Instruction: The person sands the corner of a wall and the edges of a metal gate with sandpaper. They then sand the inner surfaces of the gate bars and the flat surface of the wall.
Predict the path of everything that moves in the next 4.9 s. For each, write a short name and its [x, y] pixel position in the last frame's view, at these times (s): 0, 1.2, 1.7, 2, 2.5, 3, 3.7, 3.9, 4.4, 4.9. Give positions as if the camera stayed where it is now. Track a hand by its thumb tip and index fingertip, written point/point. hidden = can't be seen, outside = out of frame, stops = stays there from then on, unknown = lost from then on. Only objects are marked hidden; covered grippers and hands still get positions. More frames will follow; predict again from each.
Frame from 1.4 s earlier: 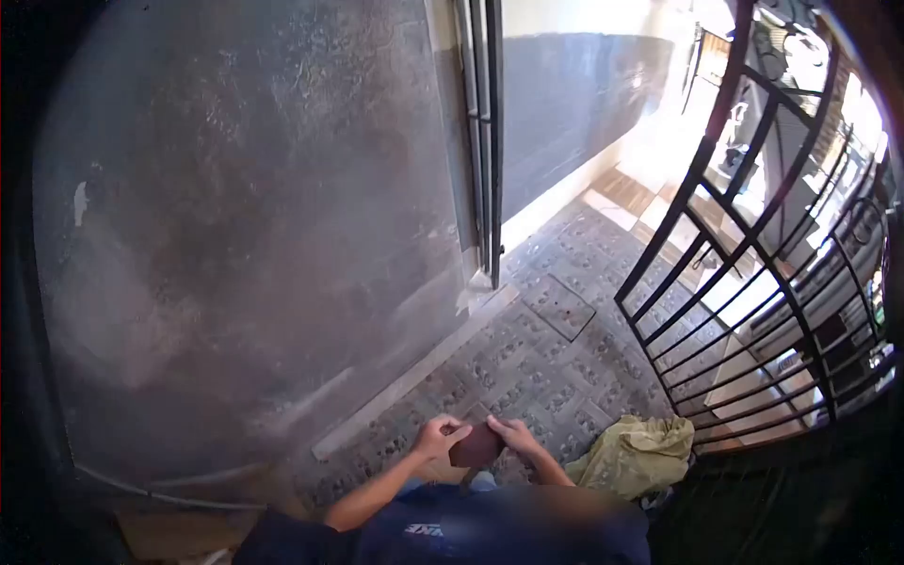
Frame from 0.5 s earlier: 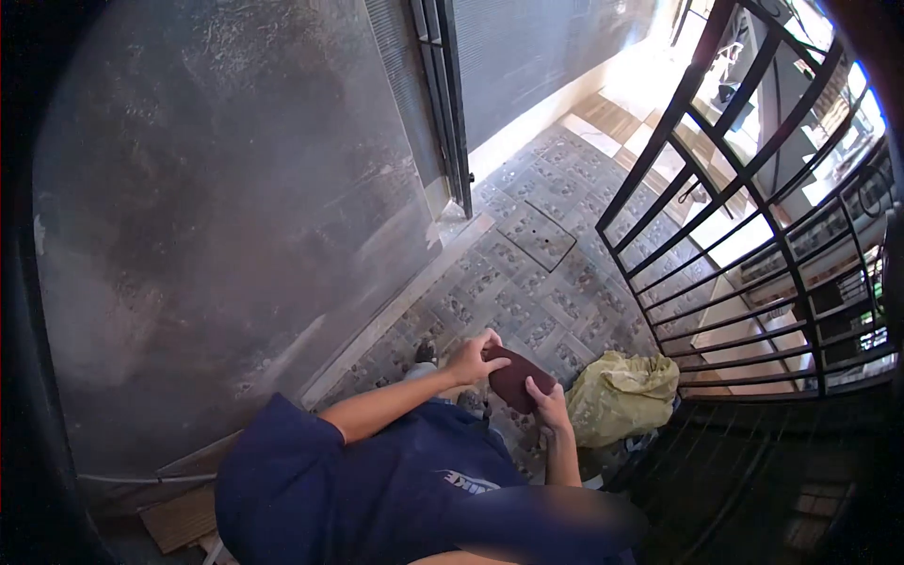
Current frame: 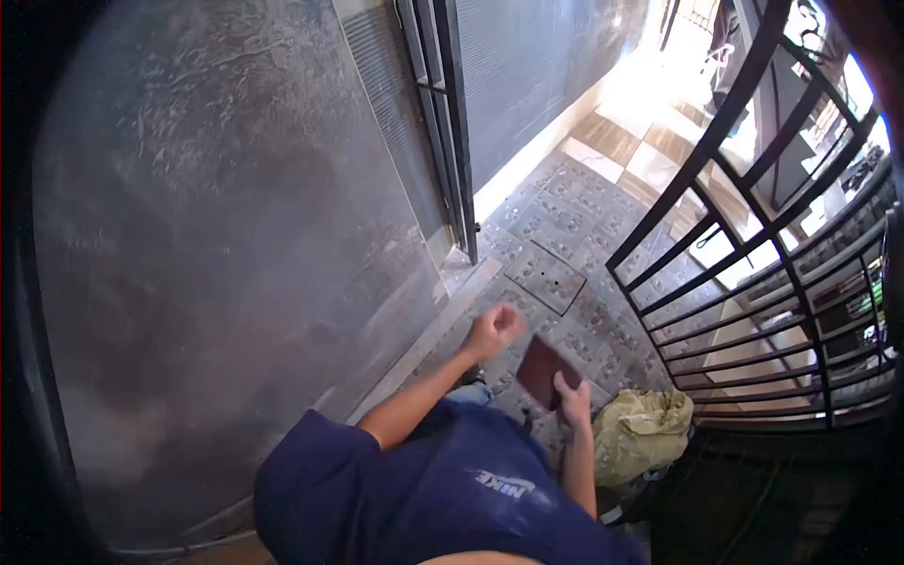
brown sandpaper sheet: [545, 371] [408, 147] [354, 77] [385, 135] [367, 111] [367, 126] [362, 107] [347, 74] [332, 41] [311, 20]
left hand: [518, 325]/[512, 321] [351, 79]/[324, 50] [372, 105]/[329, 79] [390, 120]/[344, 89] [360, 112]/[317, 94] [360, 129]/[317, 135] [369, 110]/[328, 106] stops
right hand: [555, 371]/[551, 368] [410, 148]/[400, 151] [382, 99]/[349, 81] [394, 156]/[380, 138] [394, 133]/[361, 114] [386, 144]/[359, 126] [398, 134]/[357, 111] [374, 103]/[337, 77] [358, 64]/[321, 44] [332, 47]/[303, 18]

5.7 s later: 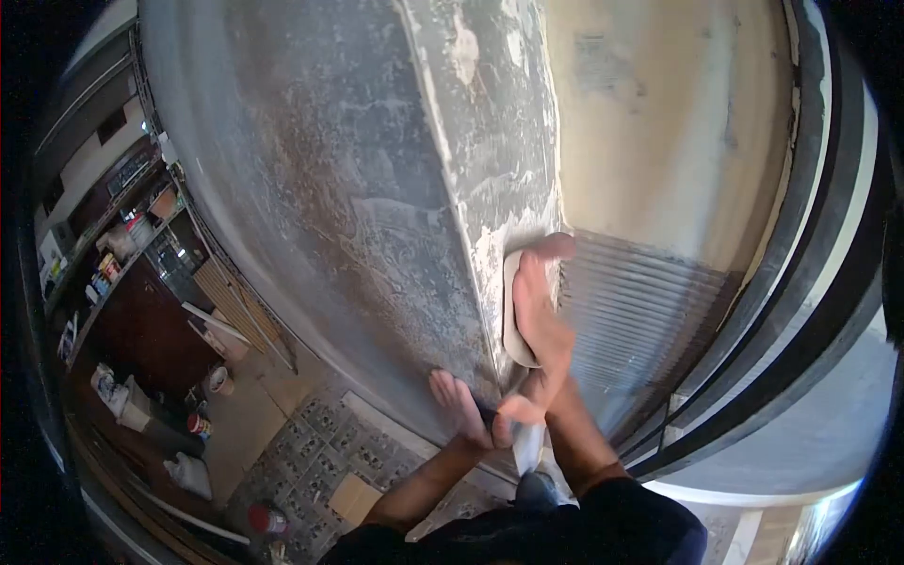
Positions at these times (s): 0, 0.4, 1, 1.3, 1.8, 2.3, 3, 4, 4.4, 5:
brown sandpaper sheet: [527, 297] [519, 298] [522, 262] outside outside outside [529, 65] [539, 228] [521, 84] outside
right hand: [500, 398]/[510, 263] [475, 394]/[497, 256] [497, 363]/[526, 222] outside outside outside [505, 138]/[525, 26] [526, 350]/[542, 182] [510, 223]/[523, 38] [429, 34]/outside

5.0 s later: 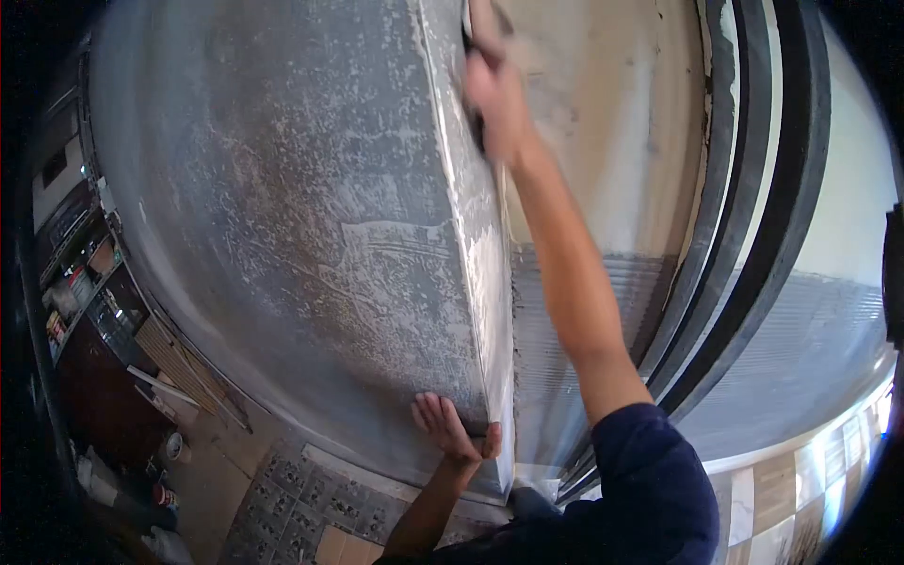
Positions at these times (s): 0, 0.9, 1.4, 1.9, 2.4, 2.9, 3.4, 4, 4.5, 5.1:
brown sandpaper sheet: [484, 40] outside [483, 44] [483, 19] outside outside hidden outside outside outside
left hand: [494, 427]/[440, 398] [495, 426]/[442, 399] [497, 417]/[440, 395] [498, 418]/[441, 397] [499, 407]/[438, 405] [499, 397]/[440, 402] [494, 397]/[437, 401] unknown
right hand: [432, 77]/[457, 12] outside [491, 84]/[464, 43] [458, 6]/outside outside outside outside outside unknown

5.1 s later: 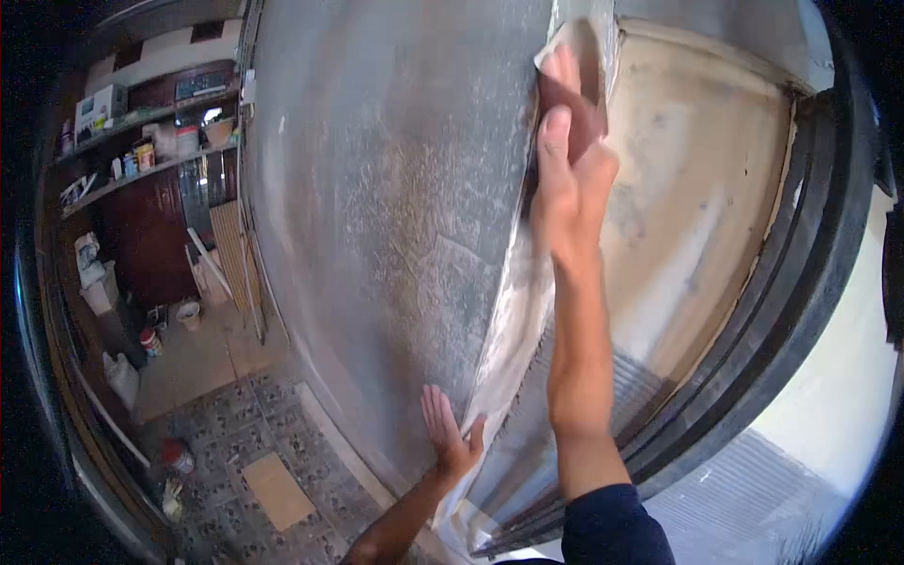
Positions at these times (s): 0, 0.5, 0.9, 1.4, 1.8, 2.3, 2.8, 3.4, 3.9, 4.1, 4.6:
brown sandpaper sheet: [571, 92] [543, 264] [516, 355] [505, 370] [502, 387] [524, 353] [545, 295] [546, 254] [525, 311] [488, 412] [495, 420]
left hand: [485, 419]/[445, 395] [473, 440]/[439, 396] [469, 458]/[438, 401] [467, 468]/[435, 405] [472, 464]/[433, 405] [467, 464]/[441, 405] [471, 481]/[439, 403] [464, 488]/[440, 405] [464, 486]/[440, 406] [474, 481]/[440, 419] [457, 473]/[439, 421]
right hand: [563, 92]/[559, 59] [553, 180]/[548, 145] [497, 387]/[499, 349] [486, 394]/[491, 355] [483, 407]/[492, 373] [504, 370]/[515, 337] [512, 318]/[525, 282] [508, 294]/[516, 245] [490, 332]/[506, 288] [471, 431]/[482, 397] [475, 436]/[486, 409]

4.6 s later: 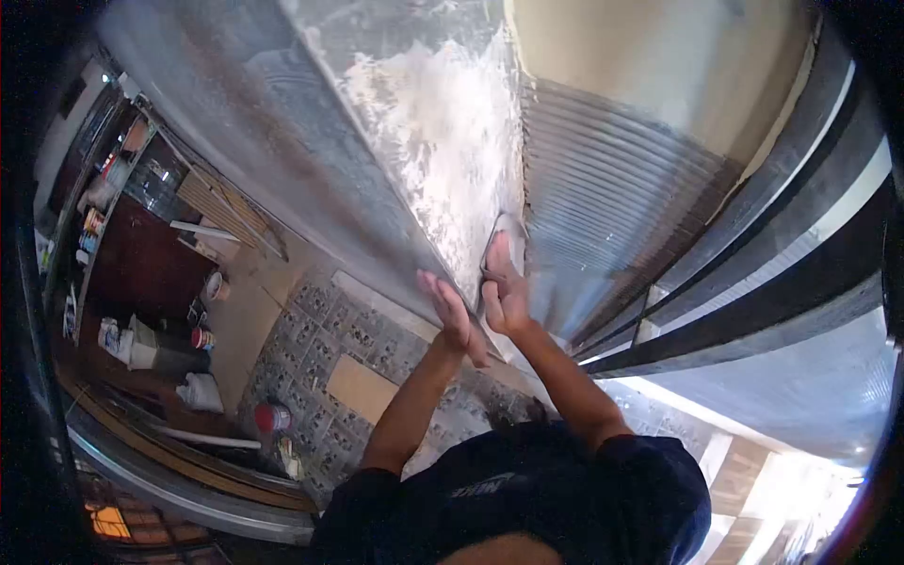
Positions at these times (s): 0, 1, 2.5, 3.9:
brown sandpaper sheet: [506, 251] [514, 219] hidden hidden
left hand: [480, 338]/[434, 279] [498, 358]/[436, 286] [505, 346]/[441, 277] [508, 350]/[443, 279]
right hand: [487, 281]/[490, 240] [494, 243]/[503, 204] unknown

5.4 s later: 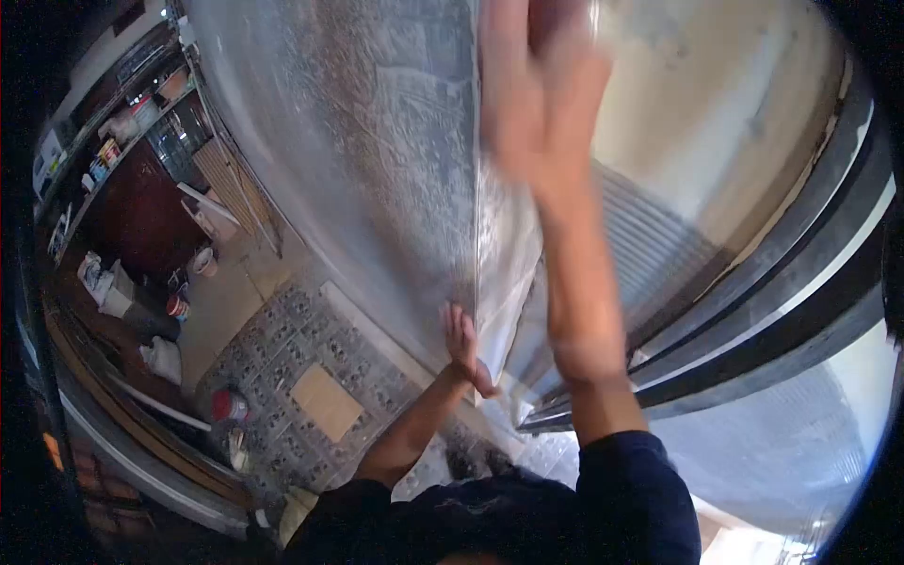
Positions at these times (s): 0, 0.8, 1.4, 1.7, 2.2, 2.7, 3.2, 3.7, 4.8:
brown sandpaper sheet: [554, 21] [521, 255] [552, 167] [509, 334] [518, 333] [520, 332] [513, 346] [503, 357] [532, 435]
left hand: [490, 398]/[463, 318] [437, 370]/[417, 271] [426, 369]/[437, 276] [489, 294]/[496, 286] [506, 302]/[508, 282] [491, 305]/[489, 280] [476, 316]/[452, 272] [482, 294]/[456, 274] [576, 267]/[552, 170]
right hand: [493, 19]/outside [488, 293]/[497, 247] [521, 223]/[522, 178] [497, 355]/[504, 327] [501, 343]/[511, 314] [499, 346]/[510, 320] [499, 343]/[498, 330] [495, 364]/[498, 351] [527, 425]/[525, 426]

